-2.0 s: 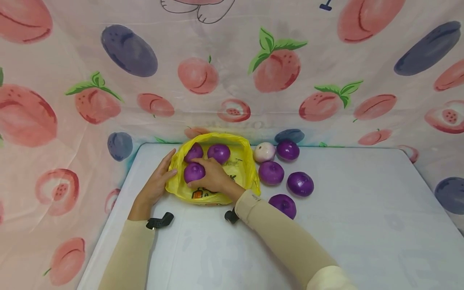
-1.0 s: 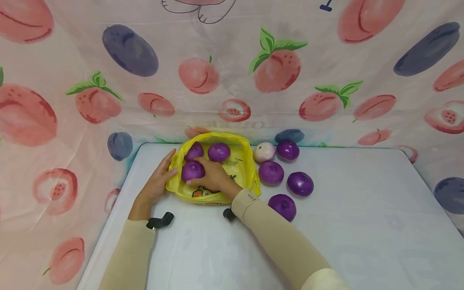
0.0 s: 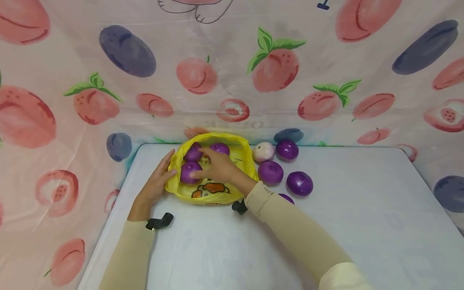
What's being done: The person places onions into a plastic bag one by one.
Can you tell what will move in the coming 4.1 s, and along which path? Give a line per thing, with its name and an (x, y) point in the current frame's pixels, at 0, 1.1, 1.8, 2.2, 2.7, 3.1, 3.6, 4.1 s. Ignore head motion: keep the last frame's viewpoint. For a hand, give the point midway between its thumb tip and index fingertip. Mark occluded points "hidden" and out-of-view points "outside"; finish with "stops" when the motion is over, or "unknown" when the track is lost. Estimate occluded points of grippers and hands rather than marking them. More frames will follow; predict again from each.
purple onion: (286, 199) (286, 199) (286, 199) (286, 199) (286, 199) (286, 199) (281, 209) (280, 203)
right hand: (196, 161) (225, 149) (272, 175) (281, 186) (285, 194) (284, 199) (280, 206) (279, 202)

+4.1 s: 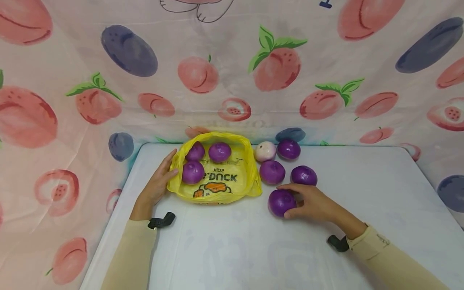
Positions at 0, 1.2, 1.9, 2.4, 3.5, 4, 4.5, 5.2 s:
purple onion: (282, 203) (279, 199) (273, 197) (263, 188) (226, 164) (219, 160) (214, 161) (212, 162)
right hand: (281, 202) (279, 196) (272, 195) (261, 185) (225, 160) (216, 156) (212, 159) (211, 159)

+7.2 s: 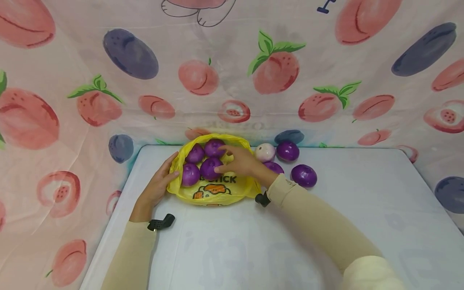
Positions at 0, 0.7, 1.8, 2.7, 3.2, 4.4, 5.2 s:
right hand: (218, 159) (240, 145) (295, 151) (305, 164) (305, 168) (303, 172) (302, 172)

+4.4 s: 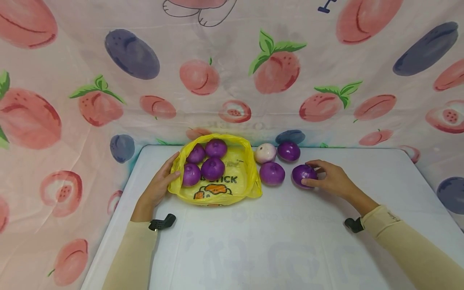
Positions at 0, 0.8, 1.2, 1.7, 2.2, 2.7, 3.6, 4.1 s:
purple onion: (304, 176) (304, 176) (302, 174) (297, 170) (288, 165) (277, 160) (251, 155) (239, 155)
right hand: (304, 173) (303, 172) (302, 170) (297, 166) (289, 161) (277, 156) (250, 151) (238, 151)

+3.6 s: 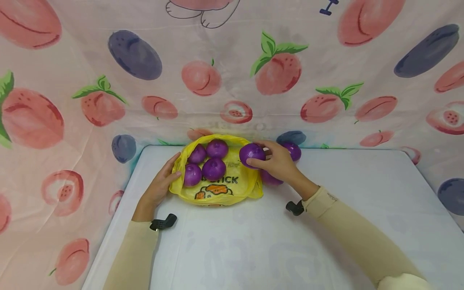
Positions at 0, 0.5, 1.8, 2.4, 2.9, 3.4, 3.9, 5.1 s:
purple onion: (252, 155) (240, 156) (227, 153) (228, 155) (228, 157) (229, 158) stops
right hand: (251, 152) (239, 152) (227, 149) (229, 150) (229, 152) (229, 152) (230, 150) (263, 155)

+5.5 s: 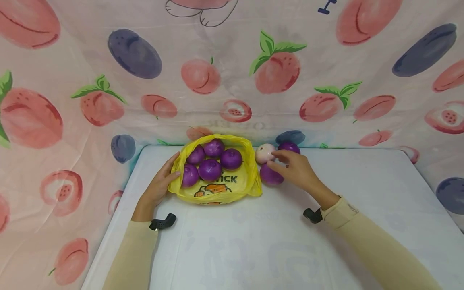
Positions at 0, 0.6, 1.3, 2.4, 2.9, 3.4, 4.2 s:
light purple onion: (272, 174) (272, 174) (272, 173) (272, 174) (272, 174) (270, 170) (256, 168)
right hand: (271, 159) (275, 166) (275, 170) (273, 171) (274, 169) (272, 167) (257, 164)

